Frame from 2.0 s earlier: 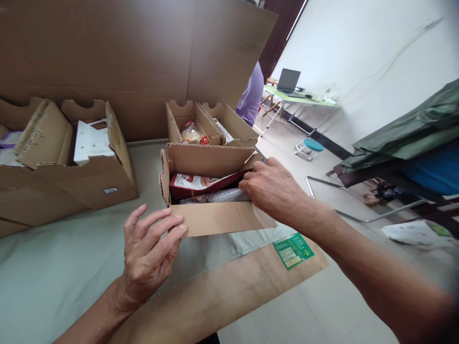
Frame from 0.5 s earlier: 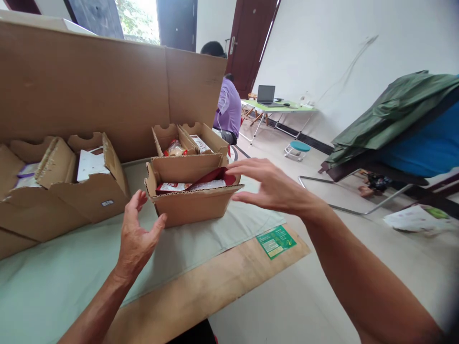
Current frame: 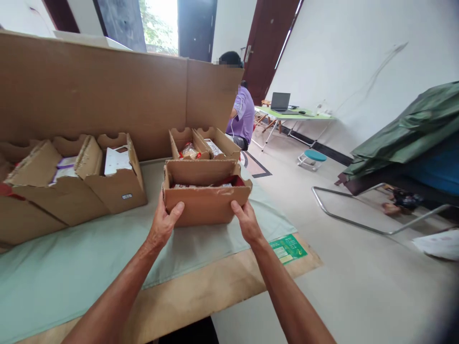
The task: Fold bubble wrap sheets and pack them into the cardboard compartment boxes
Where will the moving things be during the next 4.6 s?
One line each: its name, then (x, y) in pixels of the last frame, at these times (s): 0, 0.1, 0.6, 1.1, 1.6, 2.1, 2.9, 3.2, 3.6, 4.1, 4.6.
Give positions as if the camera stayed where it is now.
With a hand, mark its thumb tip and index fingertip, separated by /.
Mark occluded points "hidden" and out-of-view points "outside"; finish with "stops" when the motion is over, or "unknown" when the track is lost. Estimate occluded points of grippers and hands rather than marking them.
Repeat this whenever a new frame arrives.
cardboard box with red and white packet: (206, 193) (204, 206) (154, 225) (155, 233) (174, 222) (181, 218) (166, 209) (166, 201) (168, 202) (163, 189) (161, 173)
left hand: (182, 202)/(174, 184) (173, 225)/(169, 204) (103, 271)/(118, 247) (92, 270)/(109, 238) (142, 200)/(145, 182) (142, 195)/(145, 185) (132, 190)/(135, 179) (139, 193)/(141, 177) (124, 189)/(114, 166) (108, 188)/(116, 177) (155, 210)/(150, 191)
right hand: (233, 201)/(227, 188) (234, 217)/(228, 200) (196, 248)/(194, 223) (196, 266)/(202, 230) (191, 283)/(208, 246) (189, 258)/(213, 214) (168, 252)/(191, 219) (168, 240)/(192, 205) (174, 233)/(187, 208) (173, 213)/(180, 196) (176, 189)/(179, 181)

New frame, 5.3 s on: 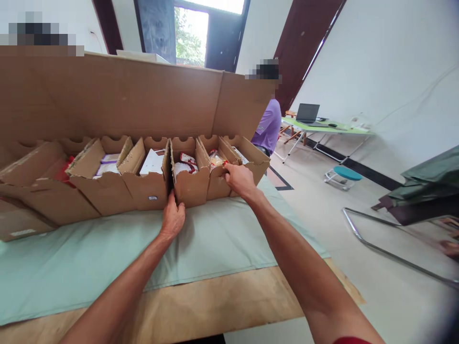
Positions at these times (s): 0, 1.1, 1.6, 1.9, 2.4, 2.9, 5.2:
cardboard box with red and white packet: (190, 174) (183, 163) stops
cardboard box with white carton: (148, 175) (146, 173) (192, 242) (205, 250) (206, 245) (206, 241) (222, 200)
left hand: (184, 201)/(175, 186) (121, 308)/(132, 294) (94, 295)/(94, 266) (154, 260)/(138, 219) (167, 269)/(161, 241) (166, 271)/(162, 251) outside
right hand: (226, 173)/(223, 172) (156, 178)/(151, 179) (255, 240)/(246, 231) (296, 239)/(279, 227) (221, 239)/(246, 262) (274, 281)/(270, 261) (177, 326)/(174, 289)

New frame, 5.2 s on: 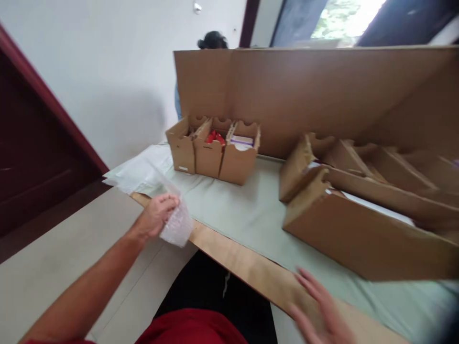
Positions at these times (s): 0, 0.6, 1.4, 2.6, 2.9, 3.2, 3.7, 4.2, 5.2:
cardboard box with white carton: (369, 227) (369, 227) (369, 227) (369, 227) (369, 227) (369, 227) (379, 237) (437, 250) (437, 250)
bubble wrap sheet: (174, 215) (283, 250) (280, 252) (349, 307) (272, 278) (269, 271) (277, 277) (277, 277) (254, 261)
left hand: (180, 201)/(176, 204) (236, 245)/(237, 241) (244, 248)/(246, 244) (246, 238)/(245, 236) unknown
right hand: (289, 302)/(292, 273) (338, 285)/(340, 275) (342, 317)/(334, 310) outside (382, 286)/(380, 284) (383, 297)/(377, 294) (393, 285)/(408, 279) (440, 338)/(457, 324) (307, 293)/(312, 272)

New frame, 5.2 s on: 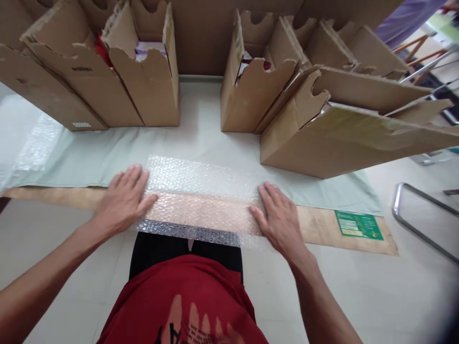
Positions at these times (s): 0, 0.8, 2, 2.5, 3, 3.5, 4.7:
bubble wrap sheet: (201, 201) (210, 204) (215, 193) (219, 195) (206, 197) (198, 165) (195, 174)
left hand: (157, 195)/(153, 172) (139, 217)/(150, 212) (158, 179)/(151, 170) (155, 162)/(157, 150) (194, 170)/(204, 161) (189, 196)/(190, 181) (187, 203)/(195, 200)
right hand: (249, 205)/(253, 186) (283, 233)/(268, 224) (278, 202)/(283, 191) (275, 218)/(277, 216) (216, 246)/(210, 231) (216, 190)/(214, 172) (213, 203)/(205, 194)

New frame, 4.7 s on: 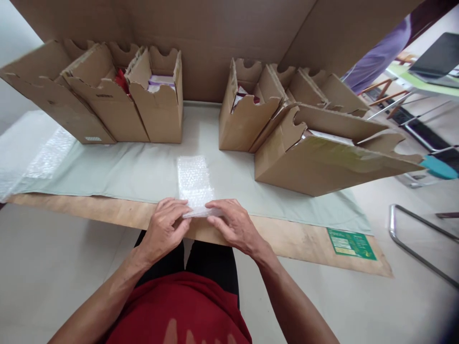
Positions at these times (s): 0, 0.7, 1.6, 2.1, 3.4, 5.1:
cardboard box with white carton: (326, 151) (326, 151) (326, 151) (326, 151) (326, 151) (224, 174)
bubble wrap sheet: (195, 187) (193, 185) (201, 198) (223, 232) (380, 152) (267, 188)
left hand: (185, 215)/(194, 212) (186, 202)/(186, 191) (183, 207)/(176, 192) (222, 230)/(215, 198) (233, 218)/(240, 214) (214, 193)/(204, 169)
right hand: (210, 215)/(203, 206) (206, 210)/(196, 202) (207, 203)/(201, 196) (231, 242)/(228, 211) (373, 147)/(386, 148) (275, 201)/(274, 181)

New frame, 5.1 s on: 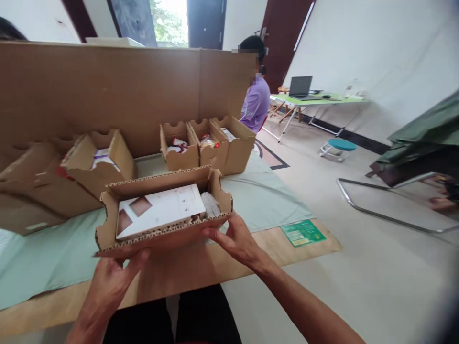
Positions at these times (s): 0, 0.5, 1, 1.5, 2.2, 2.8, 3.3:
cardboard box with white carton: (165, 215) (168, 222) (149, 207) (160, 202) (145, 164) (147, 157) (134, 156)
left hand: (152, 238)/(146, 217) (128, 256)/(125, 234) (114, 244)/(104, 227) (155, 253)/(139, 223) (143, 190)/(139, 177) (150, 190)/(148, 183) (141, 245)/(144, 226)
right hand: (202, 224)/(203, 206) (188, 246)/(190, 233) (194, 255)/(194, 232) (176, 251)/(188, 222) (167, 205)/(172, 181) (172, 210)/(166, 199) (131, 188)/(125, 173)

